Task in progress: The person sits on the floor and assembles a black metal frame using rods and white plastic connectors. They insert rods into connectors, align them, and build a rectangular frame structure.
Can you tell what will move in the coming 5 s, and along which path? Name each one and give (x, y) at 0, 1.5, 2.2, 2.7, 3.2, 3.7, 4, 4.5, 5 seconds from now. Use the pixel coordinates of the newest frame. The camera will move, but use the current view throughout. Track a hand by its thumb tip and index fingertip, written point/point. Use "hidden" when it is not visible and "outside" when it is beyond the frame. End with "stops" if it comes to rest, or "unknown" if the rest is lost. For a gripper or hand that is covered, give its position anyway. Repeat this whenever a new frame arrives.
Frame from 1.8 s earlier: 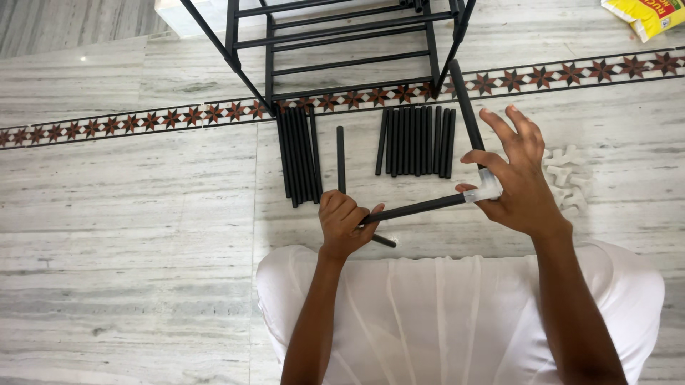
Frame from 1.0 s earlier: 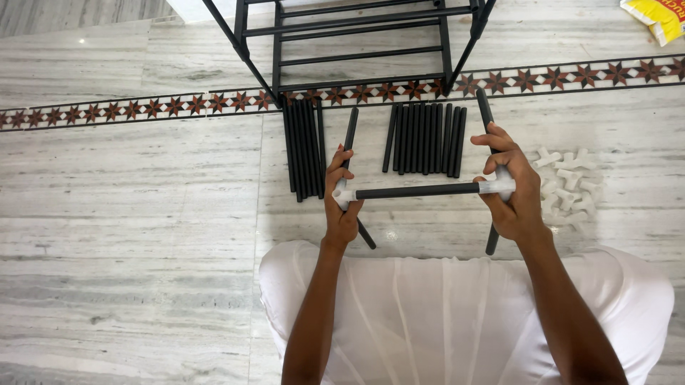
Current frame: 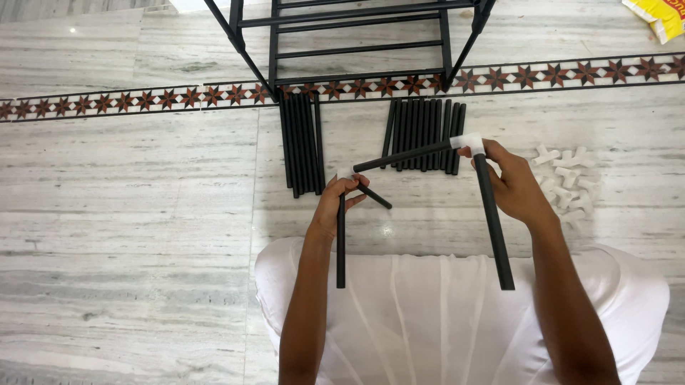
black rod frame section with two white connectors: (402, 156) (435, 141) (433, 145) (433, 145) (432, 150) (412, 139) (407, 174) (446, 173) (390, 146)
left hand: (352, 180)/(358, 176) (391, 151)/(381, 134) (337, 143)/(341, 142) (380, 166)/(354, 131) (359, 141)/(365, 138) (340, 140)/(349, 128) (334, 149)/(333, 125) (321, 157)/(341, 134) (361, 148)/(389, 134)
right hand: (474, 160)/(471, 141) (493, 131)/(485, 115) (442, 181)/(438, 179) (424, 178)/(434, 147) (506, 119)/(507, 120) (500, 136)/(500, 112) (494, 126)/(478, 116) (525, 137)/(523, 142) (532, 154)/(493, 170)

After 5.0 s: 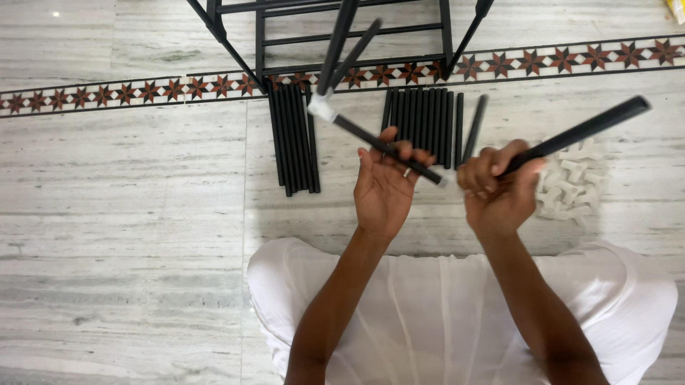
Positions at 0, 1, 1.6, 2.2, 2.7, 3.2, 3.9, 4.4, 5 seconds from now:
black rod frame section with two white connectors: (387, 150) (351, 181) (360, 186) (356, 198) (357, 197) (342, 191) (453, 145) (434, 186) (434, 182)
left hand: (356, 153)/(386, 137) (319, 172)/(354, 190) (321, 166)/(346, 174) (306, 159)/(326, 190) (308, 158)/(328, 189) (292, 159)/(309, 182) (343, 173)/(331, 153) (375, 195)/(368, 178) (387, 205)/(369, 170)
right hand: (544, 161)/(500, 177) (519, 144)/(494, 163) (439, 193)/(440, 203) (423, 207)/(425, 214) (424, 194)/(426, 208) (407, 180)/(418, 160) (467, 169)/(467, 149) (464, 195)/(457, 179) (464, 189)/(464, 173)

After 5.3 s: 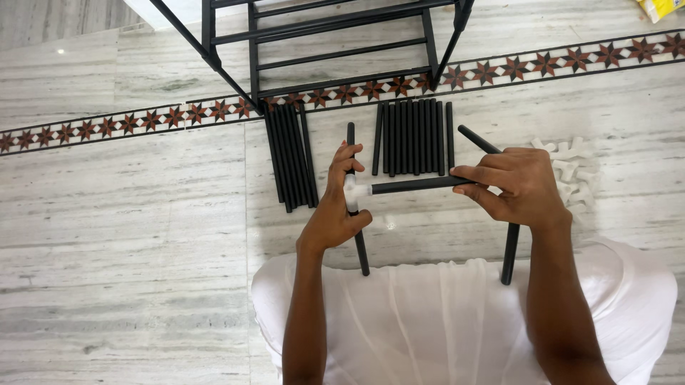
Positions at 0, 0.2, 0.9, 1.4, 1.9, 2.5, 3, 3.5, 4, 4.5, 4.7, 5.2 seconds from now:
black rod frame section with two white connectors: (426, 184) (426, 186) (369, 142) (390, 156) (566, 89) (659, 26) (591, 36) (593, 28) (595, 24) (600, 48) (527, 82) (431, 162)
left hand: (364, 215)/(361, 170) (362, 217)/(361, 175) (314, 185)/(325, 172) (334, 193)/(327, 160) (319, 170)/(299, 150) (337, 161)/(330, 157) (338, 163)/(332, 156) (286, 167)/(274, 165) (292, 164)/(283, 161) (348, 157)/(344, 150) (412, 181)/(417, 158) (355, 162)/(370, 166)
right hand: (453, 188)/(458, 175) (454, 188)/(460, 175) (487, 143)/(446, 116) (462, 165)/(453, 136) (644, 124)/(638, 116) (634, 60)/(626, 62) (596, 61)/(594, 70) (662, 82)/(658, 81) (586, 75)/(595, 81) (559, 82)/(561, 79) (453, 147)/(462, 131) (400, 206)/(400, 194)

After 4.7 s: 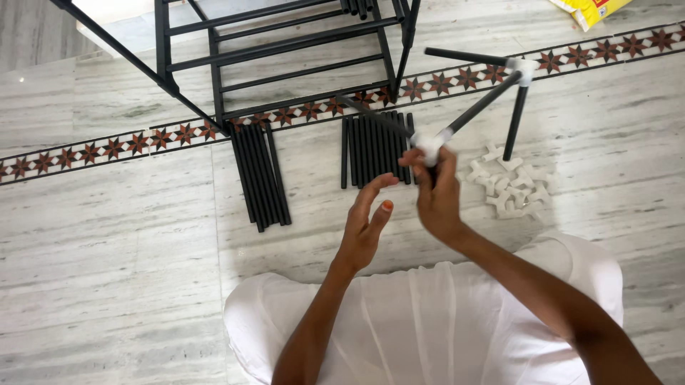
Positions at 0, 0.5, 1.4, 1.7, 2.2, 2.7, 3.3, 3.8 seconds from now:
black rod frame section with two white connectors: (484, 103) (402, 182) (384, 160) (384, 168) (387, 168) (392, 161) stops
left hand: (383, 203)/(387, 180) (328, 187)/(344, 189) (327, 199)/(298, 167) (334, 212)/(317, 159) (330, 213)/(317, 159) (337, 199)/(326, 157) (357, 205)/(335, 156) (351, 221)/(335, 159)
right hand: (422, 167)/(428, 152) (376, 227)/(374, 215) (439, 178)/(440, 136) (446, 181)/(443, 139) (447, 179)/(442, 144) (447, 165)/(444, 139) (426, 177)/(432, 139) (438, 198)/(432, 132)

